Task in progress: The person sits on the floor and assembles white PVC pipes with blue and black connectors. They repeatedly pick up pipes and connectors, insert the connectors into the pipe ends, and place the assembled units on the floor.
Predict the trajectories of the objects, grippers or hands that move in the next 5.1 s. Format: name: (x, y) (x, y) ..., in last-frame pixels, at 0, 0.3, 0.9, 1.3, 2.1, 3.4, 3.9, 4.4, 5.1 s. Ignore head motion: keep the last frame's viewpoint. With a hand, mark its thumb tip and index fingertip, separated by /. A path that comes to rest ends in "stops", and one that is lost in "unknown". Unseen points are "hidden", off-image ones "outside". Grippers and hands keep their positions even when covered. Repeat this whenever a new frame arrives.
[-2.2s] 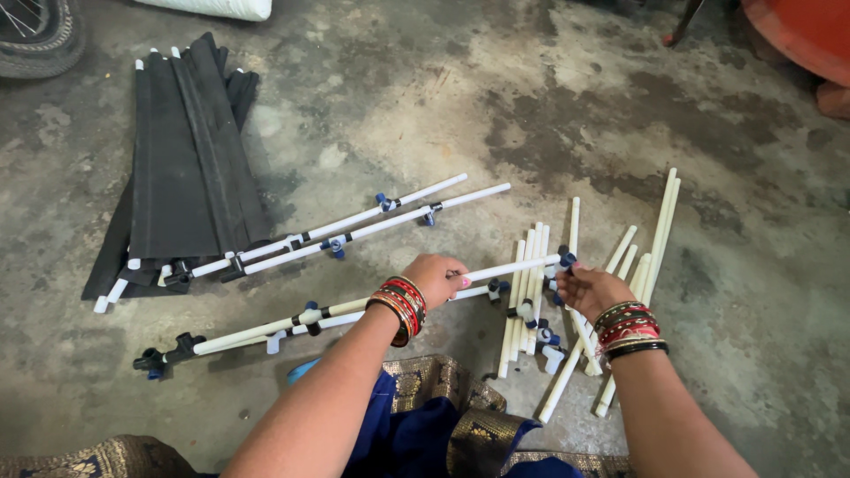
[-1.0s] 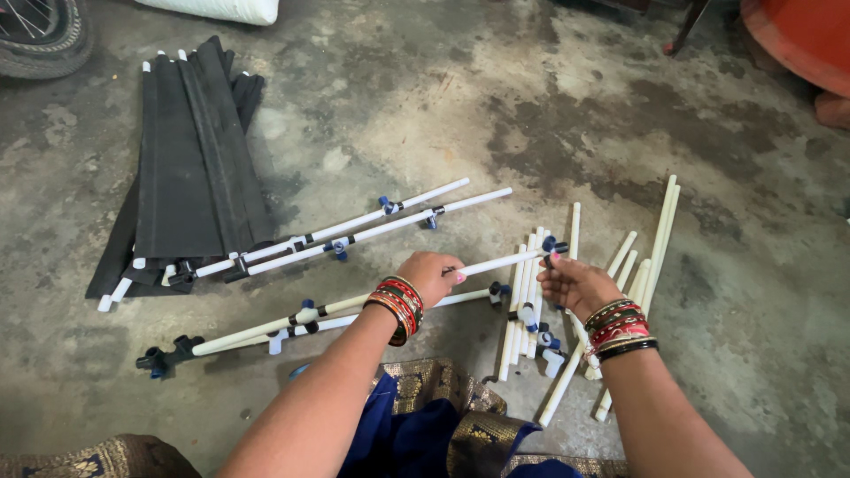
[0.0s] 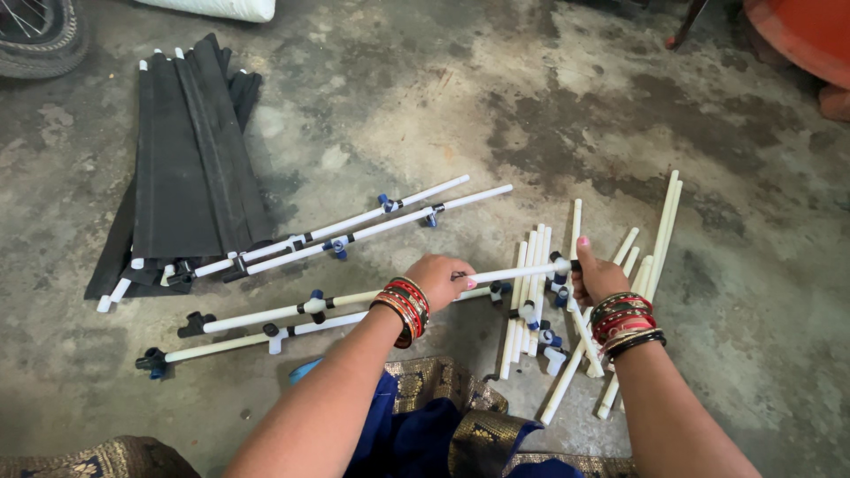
blue and black connector: (563, 266) (558, 265) (556, 254) (561, 265) (561, 257) (554, 274) (561, 255) (560, 262) (592, 244)
right hand: (579, 241)/(574, 277) (579, 254)/(569, 252) (577, 248)/(571, 263) (579, 253)/(570, 253) (593, 241)/(572, 254) (559, 268)/(553, 242) (583, 260)/(569, 249) (571, 262)/(561, 241) (594, 260)/(603, 246)

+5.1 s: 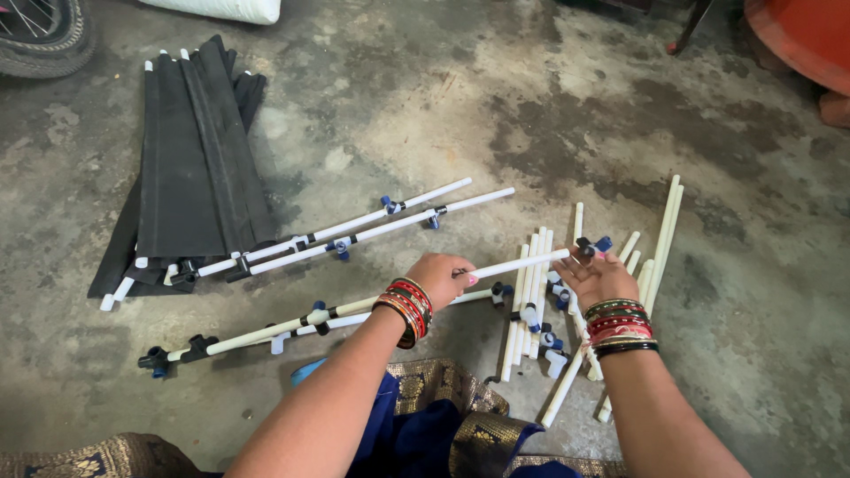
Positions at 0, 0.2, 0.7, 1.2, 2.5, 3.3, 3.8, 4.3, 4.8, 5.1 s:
long white pipe assembly with connectors: (329, 313) (329, 312) (328, 314) (326, 305) (318, 314) (361, 323) (359, 310) (354, 322) (352, 326) (359, 322)
short white pipe: (518, 264) (519, 263) (515, 261) (515, 263) (502, 261) (549, 270) (548, 281) (546, 266) (541, 264) (547, 244)
blue and black connector: (592, 246) (580, 246) (578, 246) (568, 247) (576, 269) hidden hidden (599, 285) stops
left hand: (475, 278)/(474, 276) (475, 278)/(474, 276) (473, 276)/(471, 276) (476, 275)/(472, 271) (461, 276)/(459, 273) (510, 279)/(510, 289) (518, 289)/(507, 290) (503, 283)/(497, 286) (501, 278)/(492, 284) (500, 265)/(494, 274)
right hand: (594, 262)/(604, 247) (582, 255)/(580, 248) (580, 257)/(584, 248) (567, 250)/(577, 247) (586, 268)/(582, 264) (640, 229)/(604, 259) (619, 262)/(585, 269) (569, 266)/(560, 260) (588, 249)/(567, 253) (564, 237)/(553, 230)

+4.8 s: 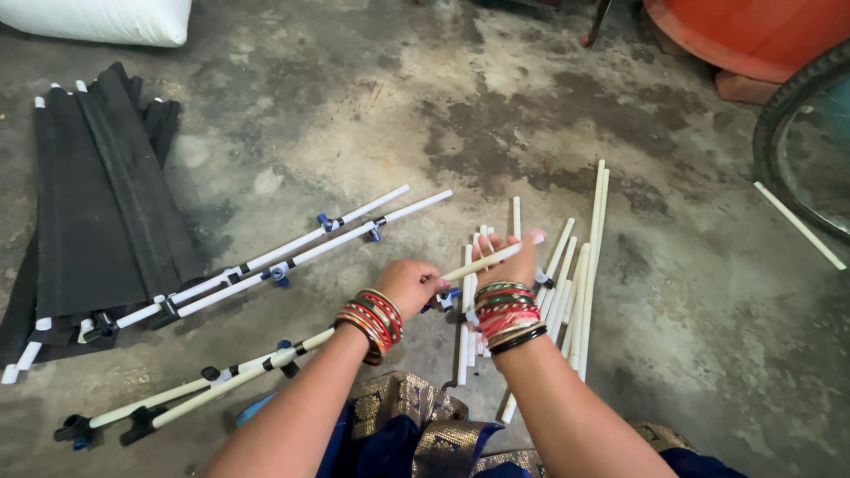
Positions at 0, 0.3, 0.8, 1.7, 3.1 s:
short white pipe: (489, 260) (492, 241) (483, 234) (543, 292) (543, 292)
right hand: (529, 243)/(510, 248) (505, 234)/(494, 227) (474, 237)/(469, 230) (556, 306)/(558, 309) (552, 325)/(565, 326)

